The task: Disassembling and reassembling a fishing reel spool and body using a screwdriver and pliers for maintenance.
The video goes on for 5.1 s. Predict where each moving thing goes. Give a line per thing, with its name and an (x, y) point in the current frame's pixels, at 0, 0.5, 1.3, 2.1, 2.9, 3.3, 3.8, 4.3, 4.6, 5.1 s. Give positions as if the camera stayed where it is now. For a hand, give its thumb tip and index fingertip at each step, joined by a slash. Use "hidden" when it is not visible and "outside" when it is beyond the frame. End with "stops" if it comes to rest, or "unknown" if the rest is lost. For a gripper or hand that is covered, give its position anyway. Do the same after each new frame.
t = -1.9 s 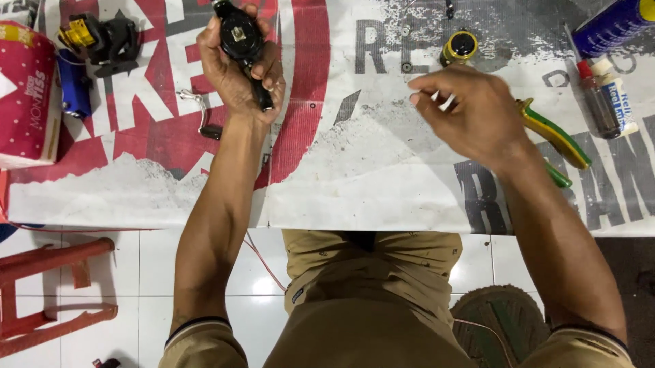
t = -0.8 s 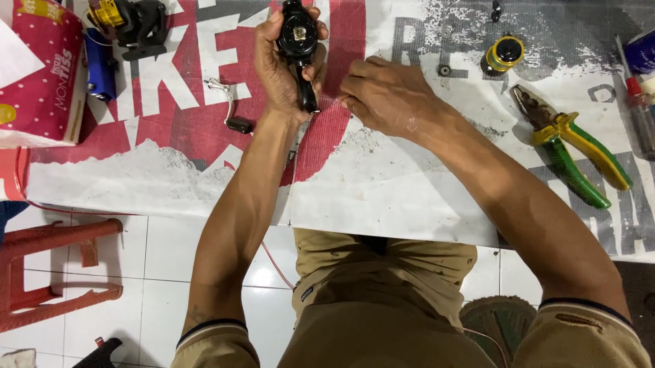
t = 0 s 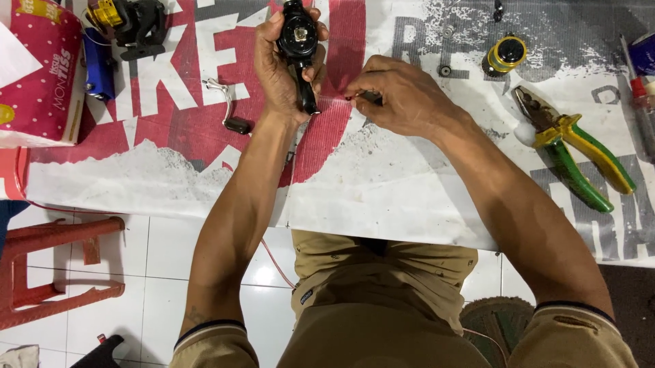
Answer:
black fishing reel body: (299, 39) (314, 49) (309, 45) (326, 56) (326, 70) (329, 75) (332, 69) (282, 41) stops
green and yellow pliers: (557, 131) (557, 131) (556, 130) (476, 136) (424, 88) (424, 96) (421, 94) (539, 119) (533, 139) (552, 138)
left hand: (278, 16)/(316, 17) (294, 31)/(314, 19) (289, 31)/(315, 12) (313, 43)/(322, 24) (334, 62)/(337, 39) (340, 69)/(342, 40) (337, 65)/(339, 39) (261, 27)/(294, 14) (254, 27)/(288, 15) (260, 24)/(292, 15)
right hand: (357, 102)/(346, 93) (358, 97)/(349, 95) (539, 159)/(576, 136) (474, 189)/(454, 150) (442, 143)/(439, 101) (443, 144)/(441, 119) (449, 143)/(437, 112) (554, 171)/(553, 136) (549, 180)/(554, 142) (470, 106)/(466, 84)

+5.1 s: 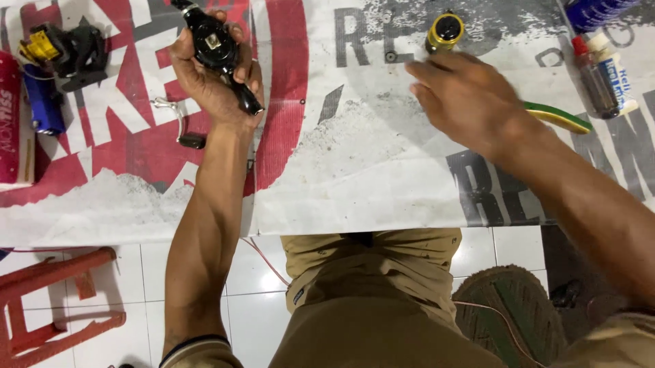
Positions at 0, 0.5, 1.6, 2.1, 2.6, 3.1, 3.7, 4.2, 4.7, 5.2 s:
black fishing reel body: (216, 47) (216, 48) (226, 48) (227, 47) (227, 49) (229, 49) (231, 48) (236, 50) (256, 72) (259, 79)
silver ring washer: (391, 56) (366, 65) (316, 84) hidden hidden hidden (321, 81) stops
left hand: (189, 35)/(222, 21) (188, 33)/(224, 20) (196, 35)/(232, 25) (199, 35)/(233, 25) (195, 34)/(234, 37) (201, 35)/(235, 28) (204, 34)/(241, 22) (213, 35)/(250, 27) (233, 54)/(265, 44) (231, 62)/(274, 45)
right hand: (419, 88)/(411, 66) (367, 69)/(368, 70) (316, 82)/(311, 80) (320, 98)/(316, 95) (325, 92)/(320, 89) (329, 96)/(324, 91) (331, 89)/(320, 81) (308, 120)/(302, 112) (299, 120)/(304, 115) (310, 90)/(304, 86)

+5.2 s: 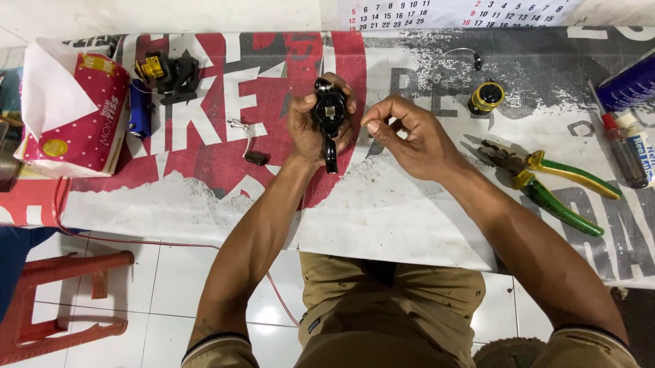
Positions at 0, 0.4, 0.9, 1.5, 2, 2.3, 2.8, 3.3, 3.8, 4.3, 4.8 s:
black fishing reel body: (330, 112) (339, 115) (356, 113) (358, 112) (354, 110) (356, 110) (353, 103) (347, 101) (352, 107) (360, 105) (333, 124)
left hand: (312, 97)/(346, 88) (322, 100)/(353, 88) (346, 100)/(362, 89) (354, 96)/(366, 94) (352, 100)/(359, 87) (352, 98)/(359, 90) (346, 86)/(362, 93) (336, 84)/(359, 98) (342, 90)/(368, 91) (351, 87)/(374, 100) (324, 105)/(348, 113)
right hand: (372, 126)/(367, 123) (356, 126)/(350, 123) (372, 116)/(371, 111) (372, 105)/(370, 103) (370, 108)/(372, 99) (371, 103)/(371, 97) (365, 92)/(363, 87) (378, 85)/(373, 74) (465, 185)/(463, 164) (600, 130)/(620, 117) (597, 138)/(613, 126)

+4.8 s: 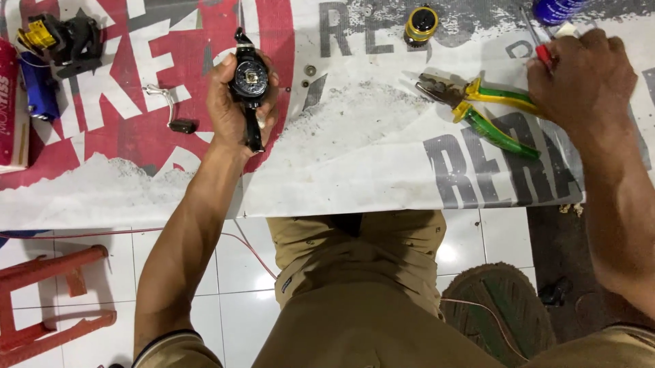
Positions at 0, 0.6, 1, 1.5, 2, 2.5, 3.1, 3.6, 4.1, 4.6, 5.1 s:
black fishing reel body: (250, 81) (269, 99) (267, 101) (272, 103) (273, 102) (247, 93) (250, 99) (265, 107) (254, 99) (259, 104) (261, 106)
red and clear screwdriver: (543, 54) (405, 98) (385, 93) (386, 95) (387, 97) (357, 115) (341, 99) (292, 57) (300, 45) (338, 76) (334, 75)
left hand: (232, 59)/(266, 65) (253, 76)/(289, 56) (249, 78)/(287, 59) (255, 78)/(294, 63) (255, 76)/(293, 60) (223, 71)/(263, 47) (222, 76)/(273, 50) (241, 82)/(276, 50) (230, 77)/(270, 48) (240, 84)/(272, 48) (240, 84)/(271, 48)
right hand: (539, 63)/(554, 48) (428, 100)/(423, 86) (403, 95)/(389, 81) (403, 98)/(389, 82) (403, 98)/(389, 82) (365, 121)/(352, 108) (344, 104)/(342, 95) (289, 63)/(286, 52) (305, 72)/(311, 34) (356, 97)/(348, 66) (352, 93)/(344, 65)

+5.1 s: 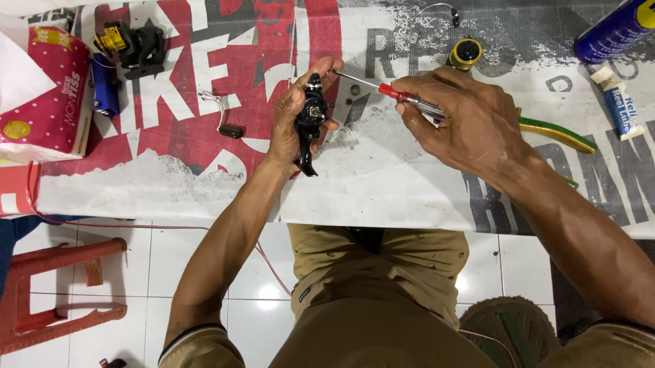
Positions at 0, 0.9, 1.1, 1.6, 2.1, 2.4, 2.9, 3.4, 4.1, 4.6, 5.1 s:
black fishing reel body: (312, 114) (316, 115) (314, 114) (312, 113) (313, 112) (312, 113) (315, 116) (303, 102) (268, 88) stops
red and clear screwdriver: (389, 91) (390, 94) (390, 95) (387, 97) (388, 96) (388, 98) (386, 96) (392, 91) (349, 180) (336, 177) (342, 178)
left hand: (299, 93)/(327, 63) (309, 97)/(326, 64) (304, 94)/(324, 64) (301, 91)/(328, 66) (303, 92)/(324, 66) (301, 92)/(327, 68) (302, 95)/(337, 67) (286, 80)/(329, 65) (241, 67)/(284, 49) (246, 69)/(289, 48) (244, 67)/(284, 48)
right hand: (404, 109)/(397, 83) (402, 110)/(398, 86) (400, 111)/(397, 87) (398, 113)/(394, 89) (400, 114)/(396, 89) (399, 114)/(396, 89) (397, 112)/(395, 88) (404, 111)/(402, 84) (366, 185)/(349, 172) (353, 183)/(338, 171) (360, 187)/(351, 173)

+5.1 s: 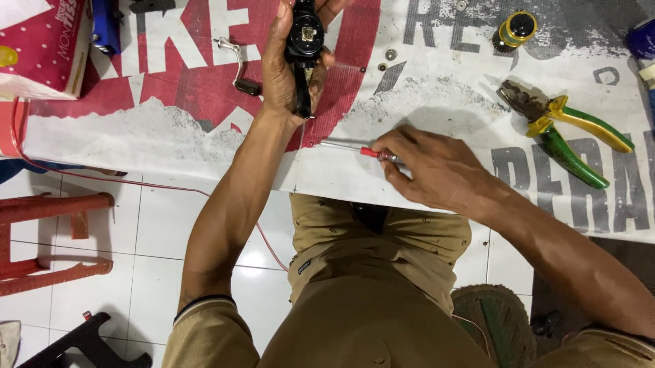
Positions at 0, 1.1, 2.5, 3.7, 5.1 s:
black fishing reel body: (305, 40) (278, 48) (279, 50) (281, 52) (339, 119)
red and clear screwdriver: (369, 152) (335, 152) (334, 148) (346, 134) (413, 94)
left hand: (281, 11)/outside (257, 20)/(290, 24) (257, 18)/(296, 16) (263, 24)/(297, 20) (321, 97)/(355, 57)
right hand: (389, 164)/(380, 148) (341, 152)/(304, 138) (335, 150)/(303, 140) (343, 139)/(320, 127) (396, 94)/(378, 55)

